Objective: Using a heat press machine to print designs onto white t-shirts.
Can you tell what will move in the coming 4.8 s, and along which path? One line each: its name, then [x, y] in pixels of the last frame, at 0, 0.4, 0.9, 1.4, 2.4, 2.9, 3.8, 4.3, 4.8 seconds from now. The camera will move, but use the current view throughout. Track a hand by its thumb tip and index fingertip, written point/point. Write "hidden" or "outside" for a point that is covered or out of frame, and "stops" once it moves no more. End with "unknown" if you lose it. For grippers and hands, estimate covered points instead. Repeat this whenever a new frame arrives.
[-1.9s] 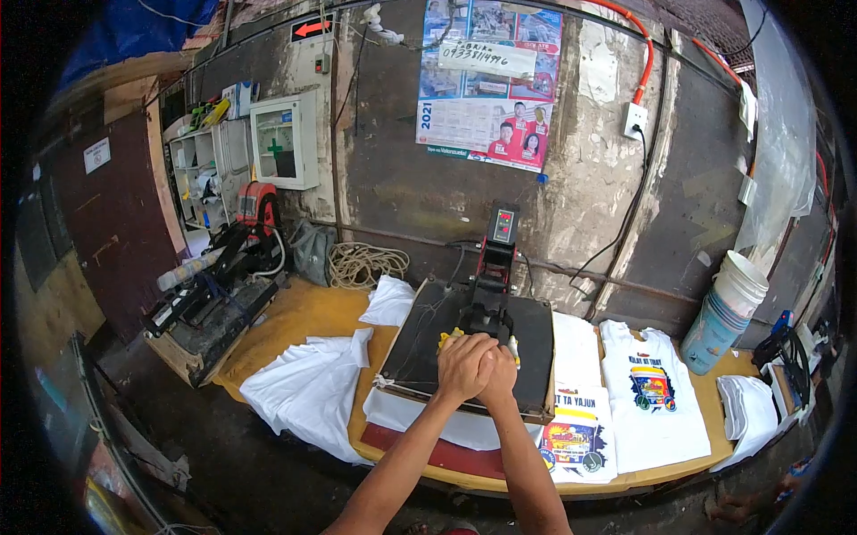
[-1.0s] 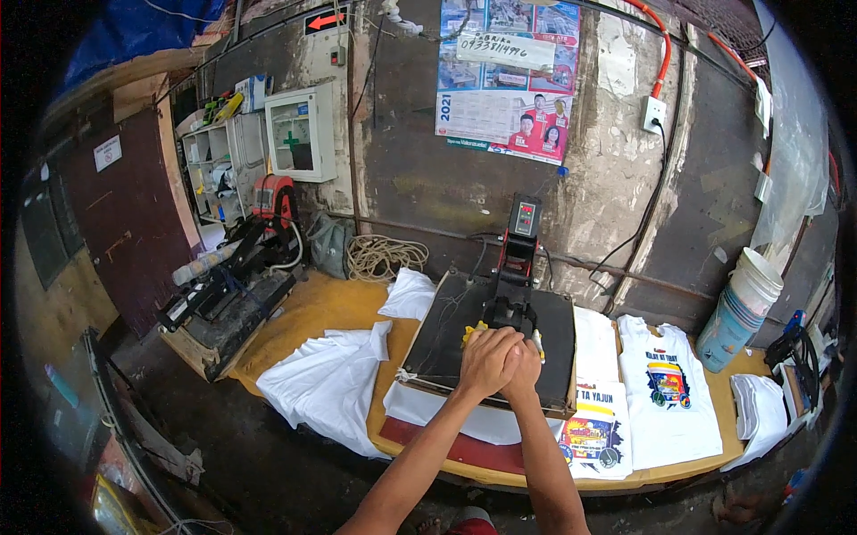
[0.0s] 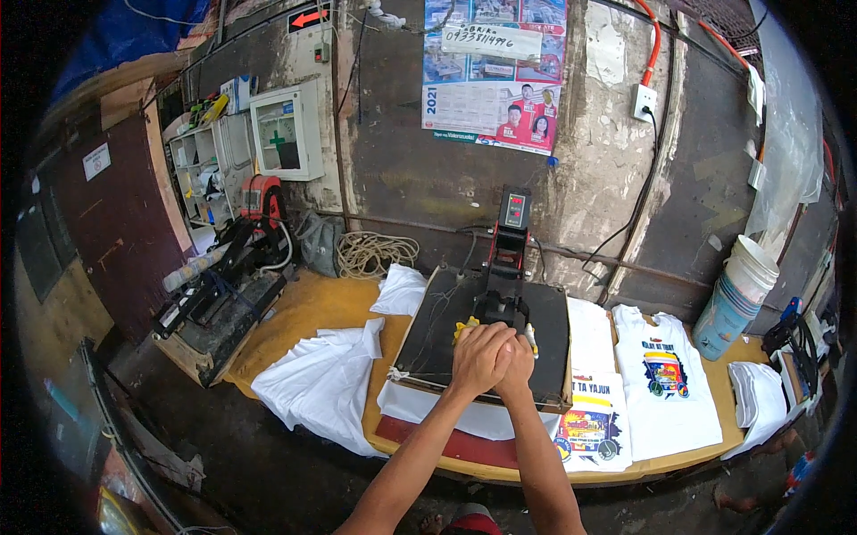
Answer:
black heat press lid with handle: [489, 329] [487, 331] [487, 331] [487, 330] [491, 332] [490, 332] [497, 326] [513, 328] [525, 329]
left hand: [509, 347]/[510, 332] [508, 346]/[509, 332] [509, 346]/[511, 330] [508, 348]/[510, 332] [506, 346]/[509, 330] [506, 345]/[508, 330] [506, 352]/[508, 334] [501, 346]/[501, 340] [490, 335]/[488, 338]
right hand: [486, 348]/[493, 348] [484, 349]/[491, 348] [486, 347]/[493, 347] [488, 348]/[494, 347] [485, 347]/[491, 347] [485, 348]/[491, 347] [481, 354]/[487, 348] [501, 405]/[503, 391] [631, 472]/[631, 472]

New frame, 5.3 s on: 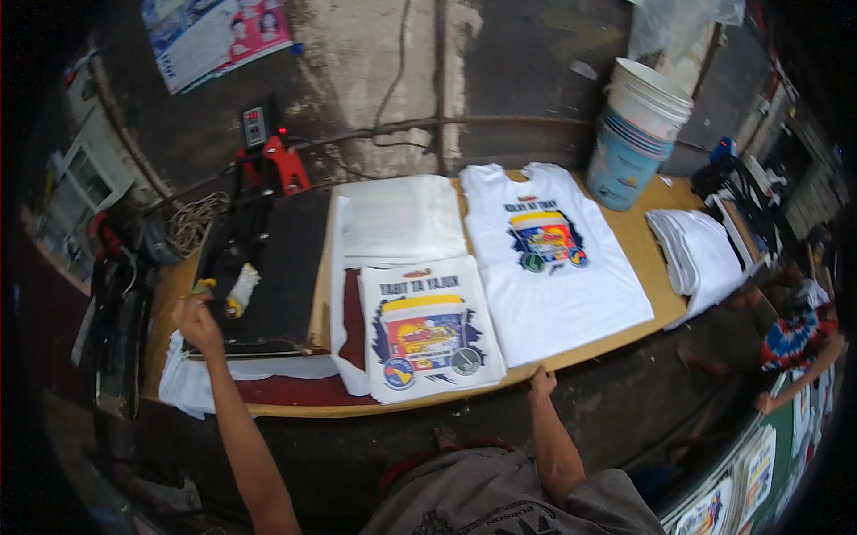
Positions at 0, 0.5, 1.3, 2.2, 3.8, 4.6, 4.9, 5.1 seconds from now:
black heat press lid with handle: [265, 267] [269, 266] [267, 270] [262, 268] [251, 273] stops

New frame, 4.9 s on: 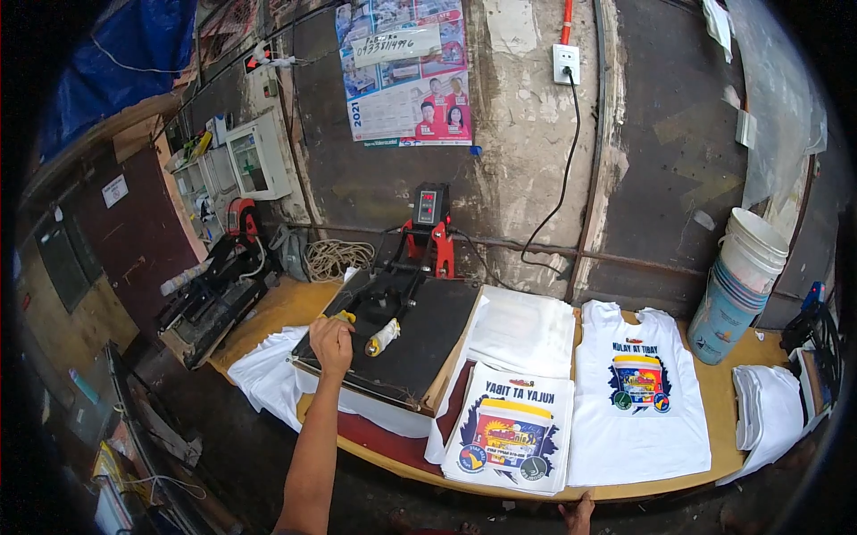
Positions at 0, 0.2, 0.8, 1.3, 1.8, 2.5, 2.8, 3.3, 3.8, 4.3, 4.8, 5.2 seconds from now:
left hand: [345, 328]/[348, 333] [344, 328]/[348, 333] [346, 329]/[349, 333] [349, 329]/[351, 334] [347, 328]/[349, 333] [344, 328]/[348, 334] [344, 326]/[348, 332] [344, 327]/[348, 333] [348, 326]/[350, 333] [352, 332]/[353, 335] [367, 342]/[367, 330] [354, 354]/[360, 326]
right hand: [590, 491]/[581, 490] [589, 492]/[585, 491] [595, 489]/[580, 490] [594, 488]/[579, 491] [595, 489]/[581, 490] [591, 492]/[580, 491] [590, 492]/[582, 492] [589, 492]/[582, 492] [593, 491]/[583, 491] [584, 483]/[593, 488] [376, 385]/[371, 363] [356, 361]/[362, 331]

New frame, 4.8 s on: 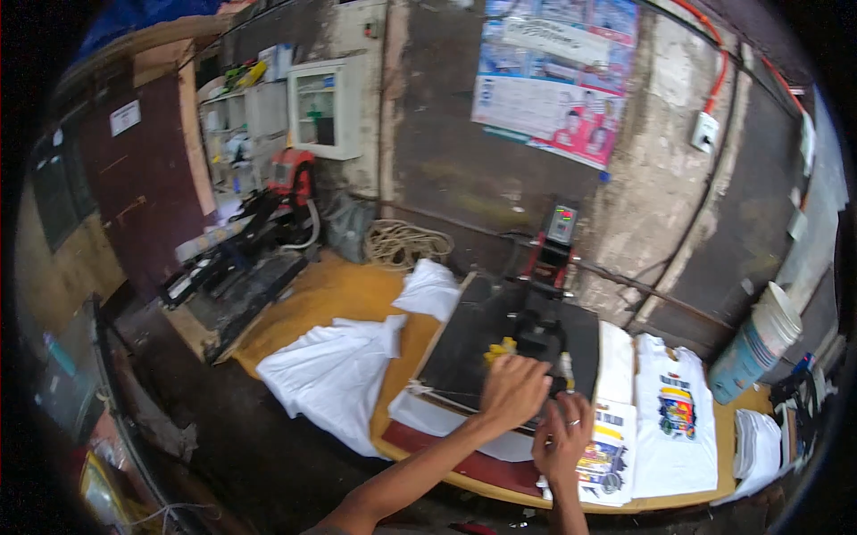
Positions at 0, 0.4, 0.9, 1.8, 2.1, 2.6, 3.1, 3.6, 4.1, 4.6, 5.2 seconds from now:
black heat press lid with handle: [520, 350] [524, 347] [527, 355] [529, 343] [532, 334] [549, 322] stops
white transfer paper sheet: hidden hidden hidden hidden hidden [507, 385] [507, 385] [634, 438] [671, 374] [611, 369] [614, 379]
left hand: [546, 380]/[545, 366] [554, 400]/[553, 366] [551, 416]/[554, 372] [575, 376]/[569, 352] [538, 374]/[546, 335] [407, 430]/[407, 421] [450, 419]/[453, 414] [494, 491]/[499, 485] [579, 498]/[585, 490] [568, 500]/[563, 500] [555, 510]/[551, 509]
right hand: [549, 426]/[554, 405] [529, 401]/[544, 369] [536, 371]/[547, 366] [537, 347]/[552, 333] [590, 242]/[593, 232] [603, 133]/[608, 115] [505, 453]/[501, 463] [699, 454]/[688, 453] [685, 354]/[685, 353] [597, 414]/[602, 411] [593, 414]/[598, 414]

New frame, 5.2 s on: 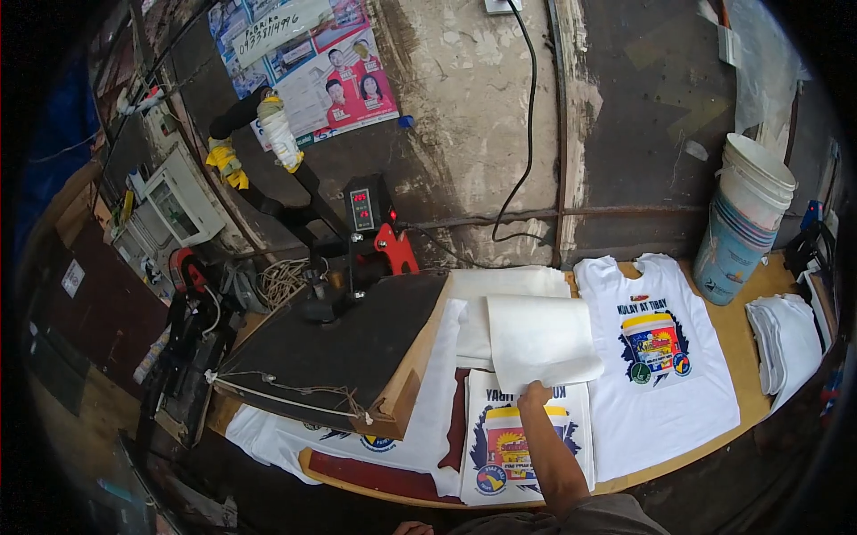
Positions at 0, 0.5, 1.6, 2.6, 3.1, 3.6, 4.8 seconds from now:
white transfer paper sheet: [540, 337] [511, 320] stops
white t-shirt with colorful print: [359, 441] [359, 441] [369, 443] [709, 411] [703, 283] [668, 330] [659, 372]
left hand: [432, 533]/[431, 531] [430, 533]/[427, 531] [271, 441]/[285, 431] [554, 403]/[505, 364] [635, 262]/[602, 226] [597, 391]/[584, 364] [583, 474]/[580, 455]
right hand: [533, 382]/[545, 376] [482, 362]/[485, 362] [459, 482]/[454, 484] [832, 303]/[836, 289] [801, 242]/[797, 224] [746, 347]/[744, 329] [730, 415]/[727, 398]

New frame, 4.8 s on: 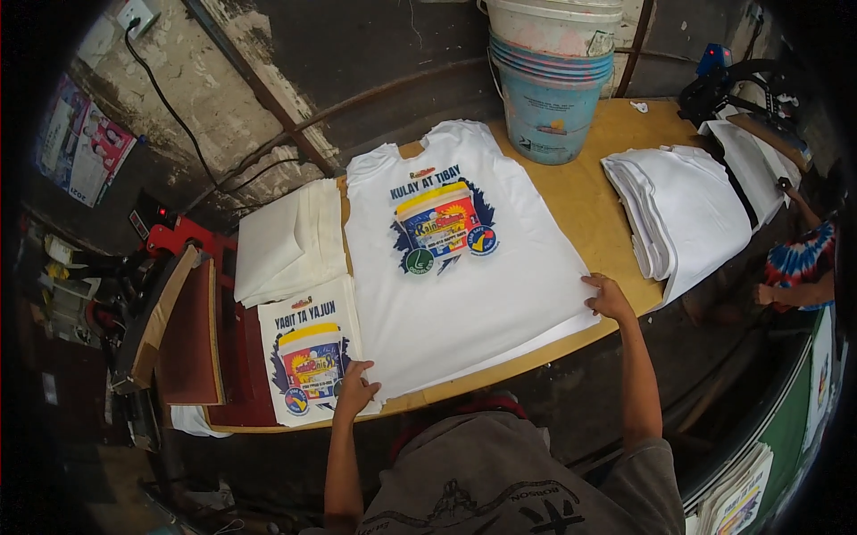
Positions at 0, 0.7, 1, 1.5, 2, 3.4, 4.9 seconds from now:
plain white t-shirt: [191, 420] [191, 420] [191, 420] [191, 420] [191, 420] [193, 381] [180, 396]
left hand: [379, 388]/[372, 368] [365, 449]/[356, 434] [357, 506]/[349, 495] [322, 502]/[317, 493] [255, 474]/[252, 466] [175, 366]/[171, 360] [185, 379]/[186, 385]
right hand: [589, 306]/[583, 281] [484, 356]/[482, 338] [406, 415]/[406, 383] [422, 414]/[427, 377] [440, 411]/[441, 381] [219, 354]/[222, 348] [183, 385]/[185, 384]

